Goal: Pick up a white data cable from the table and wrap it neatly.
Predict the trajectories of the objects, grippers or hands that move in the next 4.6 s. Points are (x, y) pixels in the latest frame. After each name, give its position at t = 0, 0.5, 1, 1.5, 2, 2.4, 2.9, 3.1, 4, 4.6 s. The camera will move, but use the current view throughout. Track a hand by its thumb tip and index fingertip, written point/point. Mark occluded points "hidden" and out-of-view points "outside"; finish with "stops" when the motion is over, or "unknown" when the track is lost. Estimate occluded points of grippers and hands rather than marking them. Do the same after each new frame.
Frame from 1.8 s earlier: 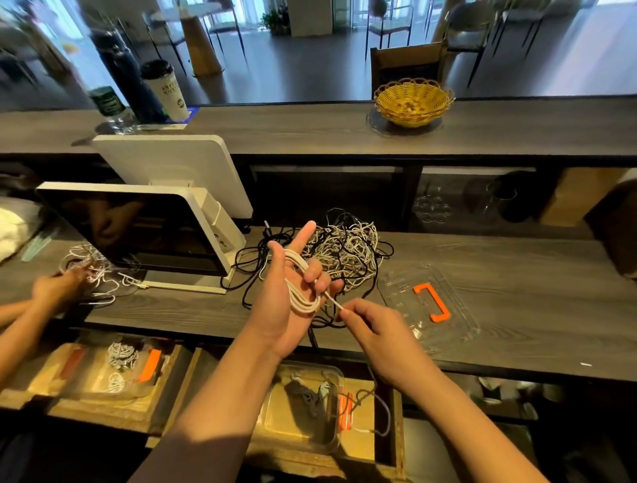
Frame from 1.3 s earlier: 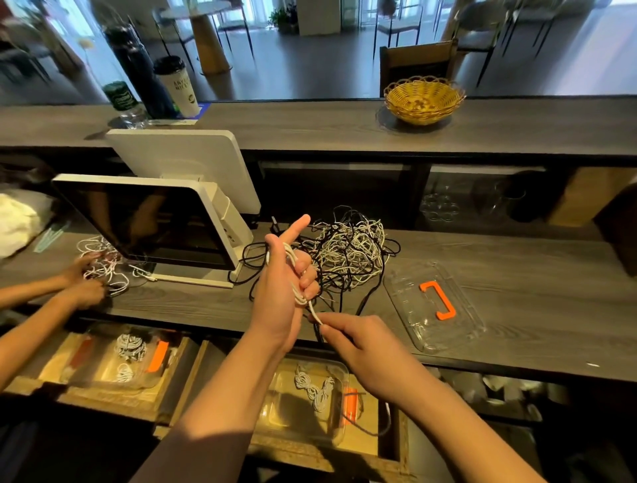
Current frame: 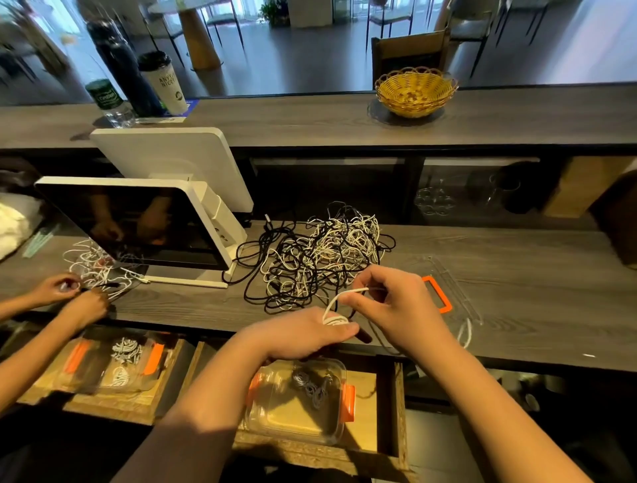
white data cable: (335, 315) (312, 296) (308, 263) (298, 268) (307, 280) (336, 316) (350, 309) (342, 316) (300, 278) (302, 282)
left hand: (361, 325)/(342, 344) (319, 260)/(346, 256) (285, 231)/(313, 215) (271, 240)/(291, 231) (309, 246)/(328, 261) (348, 274)/(363, 314) (375, 308)/(380, 325) (365, 291)/(367, 306) (274, 243)/(307, 235) (299, 248)/(326, 275)
right hand: (339, 297)/(351, 296) (353, 282)/(362, 298) (346, 291)/(356, 310) (337, 317)/(333, 323) (337, 315)/(335, 323) (349, 296)/(341, 303) (355, 287)/(365, 291) (359, 288)/(362, 297) (329, 289)/(328, 315) (313, 288)/(313, 310)

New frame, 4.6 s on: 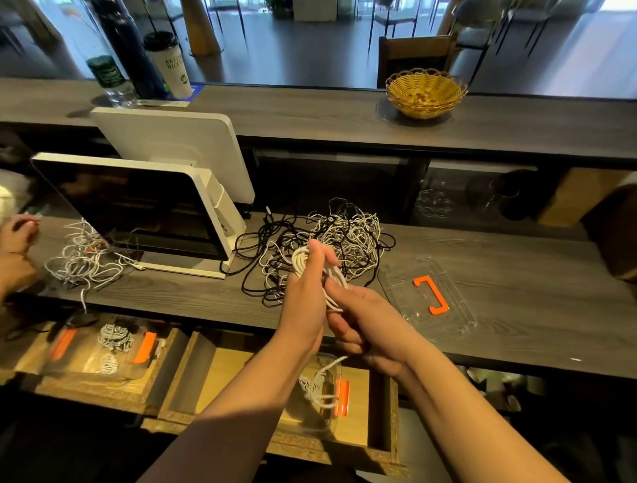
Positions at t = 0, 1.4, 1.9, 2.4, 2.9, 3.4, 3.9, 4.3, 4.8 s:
white data cable: (317, 274) (337, 300) (327, 280) (331, 293) (352, 298) (324, 262) (337, 285) (352, 308) (352, 271)
left hand: (315, 240)/(342, 268) (343, 259)/(325, 298) (308, 239)/(305, 278) (329, 260)/(319, 296) (348, 268)/(338, 318) (308, 252)/(330, 274) (329, 276)/(321, 293) (346, 306)/(342, 316) (349, 274)/(352, 280)
right hand: (327, 281)/(326, 303) (359, 282)/(358, 300) (311, 315)/(311, 336) (334, 288)/(334, 301) (352, 272)/(348, 280) (337, 283)/(341, 304) (332, 305)/(340, 325) (357, 287)/(371, 290) (365, 279)/(364, 294)

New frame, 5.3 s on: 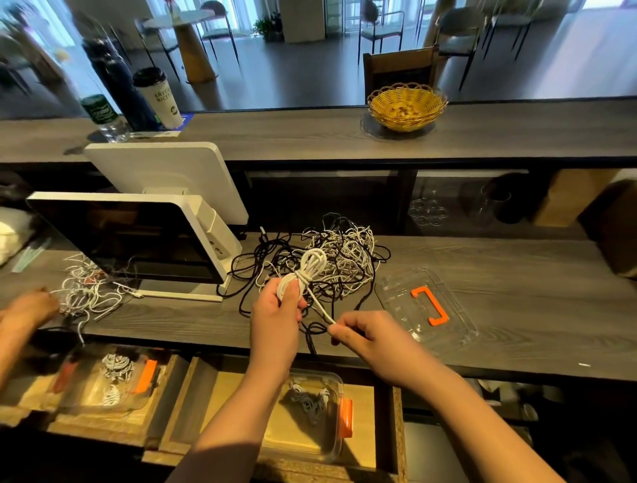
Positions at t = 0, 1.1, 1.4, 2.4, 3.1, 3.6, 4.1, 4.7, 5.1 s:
white data cable: (304, 275) (329, 290) (309, 271) (361, 330) (358, 318) (344, 313) (340, 310) (338, 306) (344, 298)
left hand: (293, 280)/(305, 287) (321, 299)/(322, 297) (301, 281)/(307, 277) (353, 329)/(356, 323) (347, 317)/(359, 308) (350, 312)/(353, 314) (341, 311)/(342, 304) (336, 307)/(334, 299) (332, 301)/(330, 292)
right hand: (327, 327)/(330, 344) (359, 287)/(378, 312) (337, 311)/(334, 322) (353, 280)/(354, 288) (362, 286)/(359, 297) (356, 283)/(356, 293) (362, 297)/(346, 298) (353, 286)/(353, 290) (340, 306)/(344, 282)

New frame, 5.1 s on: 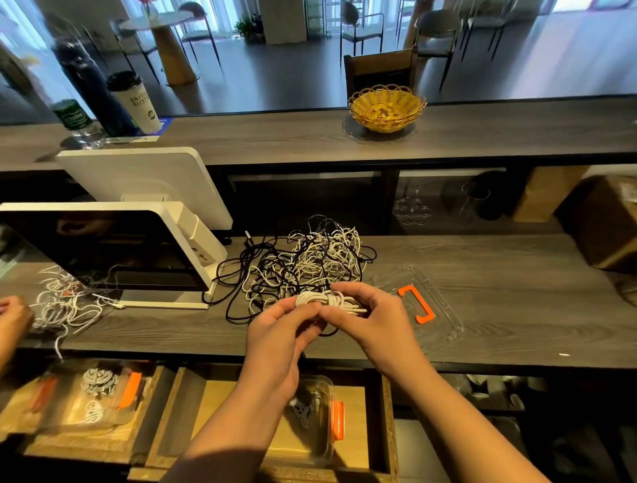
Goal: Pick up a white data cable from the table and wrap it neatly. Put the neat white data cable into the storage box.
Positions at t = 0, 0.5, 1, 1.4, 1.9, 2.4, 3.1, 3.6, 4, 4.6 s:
white data cable: (328, 303) (334, 302) (336, 310) (346, 302) (354, 301) (356, 314) (311, 374) (292, 399) stops
left hand: (317, 306)/(315, 297) (321, 307)/(326, 294) (328, 312)/(336, 329) (319, 304)/(331, 322) (321, 296)/(327, 318) (333, 310)/(333, 332) (286, 374)/(291, 365) (269, 387)/(268, 387) (277, 318)/(281, 317) (278, 300)/(284, 304)
right hand: (324, 312)/(328, 286) (336, 310)/(328, 296) (324, 317)/(325, 296) (335, 308)/(341, 292) (349, 302)/(345, 294) (346, 315)/(347, 307) (310, 379)/(310, 364) (299, 403)/(307, 368) (284, 315)/(286, 315) (298, 297)/(298, 297)

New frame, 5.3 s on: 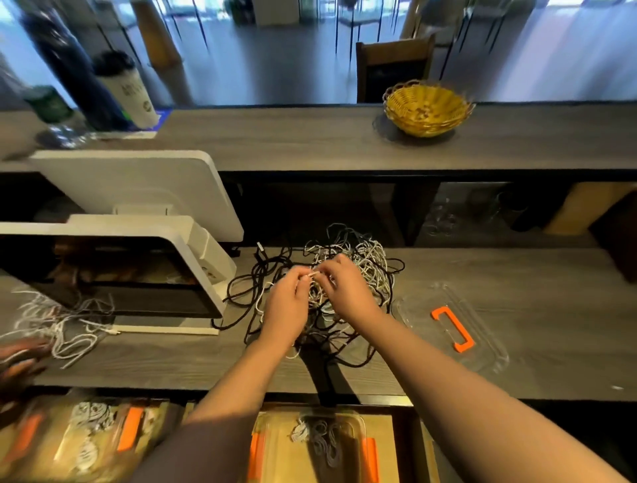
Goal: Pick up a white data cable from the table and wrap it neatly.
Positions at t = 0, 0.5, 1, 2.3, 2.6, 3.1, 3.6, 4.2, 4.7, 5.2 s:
white data cable: (313, 274) (345, 219) (342, 160) (387, 350) (383, 351) (413, 383) (440, 424) (435, 393) (421, 366) (401, 377)
left hand: (308, 274)/(316, 273) (319, 258)/(332, 277) (289, 159)/(295, 188) (386, 331)/(382, 355) (329, 345)/(341, 387) (364, 349)/(373, 382) (330, 337)/(344, 386) (402, 369)/(391, 403) (403, 349)/(406, 345) (361, 341)/(398, 331)
right hand: (315, 274)/(313, 270) (378, 203)/(372, 204) (406, 202)/(396, 209) (391, 340)/(382, 356) (414, 326)/(433, 355) (425, 349)/(406, 341) (427, 332)/(435, 364) (412, 351)/(423, 391) (417, 350)/(422, 386) (404, 371)/(408, 413)

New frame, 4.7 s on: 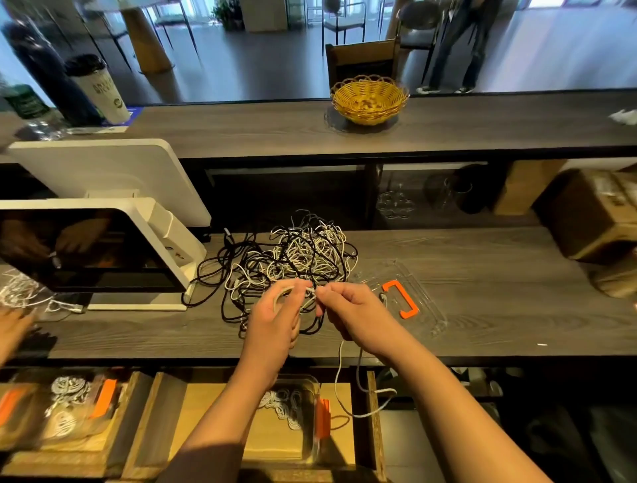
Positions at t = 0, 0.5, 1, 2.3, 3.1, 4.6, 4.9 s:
white data cable: (318, 299) (302, 308) (331, 354) (305, 333) (264, 321) (311, 327) (271, 294)
left hand: (300, 283)/(311, 286) (265, 277)/(304, 274) (289, 282)/(311, 269) (309, 323)/(338, 346) (225, 282)/(253, 263) (318, 330)/(341, 348) (254, 289)/(287, 284)
right hand: (317, 287)/(317, 314) (308, 306)/(306, 335) (291, 367)/(295, 389) (321, 290)/(332, 304) (284, 346)/(287, 360) (315, 306)/(349, 311) (326, 296)/(333, 316)

